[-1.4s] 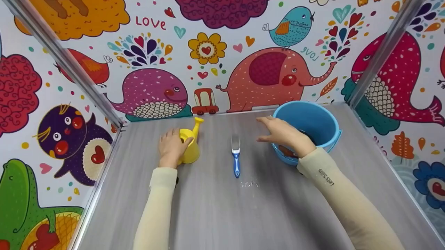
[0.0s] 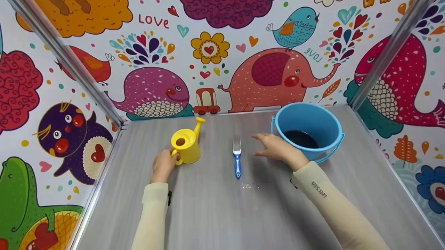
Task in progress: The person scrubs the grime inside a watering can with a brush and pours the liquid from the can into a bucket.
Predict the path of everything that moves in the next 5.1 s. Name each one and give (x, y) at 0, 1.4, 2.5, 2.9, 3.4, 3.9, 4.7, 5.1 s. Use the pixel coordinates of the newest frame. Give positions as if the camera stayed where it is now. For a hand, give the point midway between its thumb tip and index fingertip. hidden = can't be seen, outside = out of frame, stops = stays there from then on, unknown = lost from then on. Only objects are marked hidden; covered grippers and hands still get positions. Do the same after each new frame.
left hand: (177, 158) (184, 162) (188, 163) stops
right hand: (252, 149) (246, 164) (239, 172) (237, 175) (237, 175) (244, 175) (250, 170) (252, 168)

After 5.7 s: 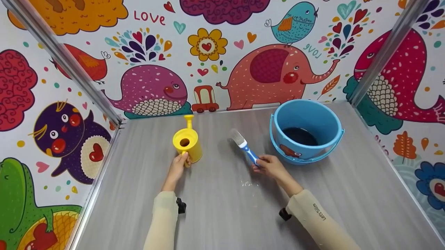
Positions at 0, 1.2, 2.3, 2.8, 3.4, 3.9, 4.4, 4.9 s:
yellow watering can: (188, 145) (201, 144) (212, 146) stops
blue-handled scrub brush: (246, 149) (248, 144) (243, 146) (243, 149) (241, 146) (236, 141) (230, 139) (228, 138)
left hand: (188, 160) (199, 160) (210, 164) (215, 164) (218, 166) (218, 165) (218, 166) (219, 171)
right hand: (256, 164) (258, 161) (258, 161) (259, 160) (258, 149) (250, 139) (240, 135) (234, 132)

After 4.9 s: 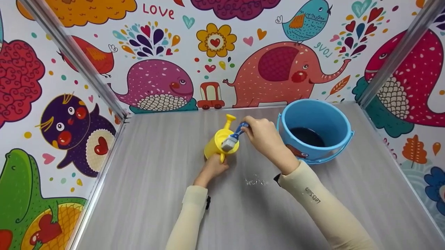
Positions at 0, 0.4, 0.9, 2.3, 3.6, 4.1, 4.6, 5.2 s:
blue-handled scrub brush: (235, 136) (234, 136) (234, 135) (232, 136) (230, 138) (229, 138) (229, 138) (229, 144)
right hand: (241, 130) (240, 129) (239, 128) (235, 131) (233, 135) (231, 135) (231, 136) (229, 146)

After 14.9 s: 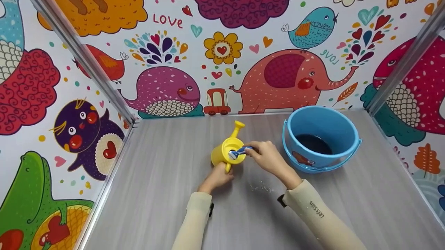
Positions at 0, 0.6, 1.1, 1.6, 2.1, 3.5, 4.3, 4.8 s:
right hand: (244, 152) (240, 155) (236, 159) (241, 155) (244, 153) (239, 159) (245, 155) (239, 158)

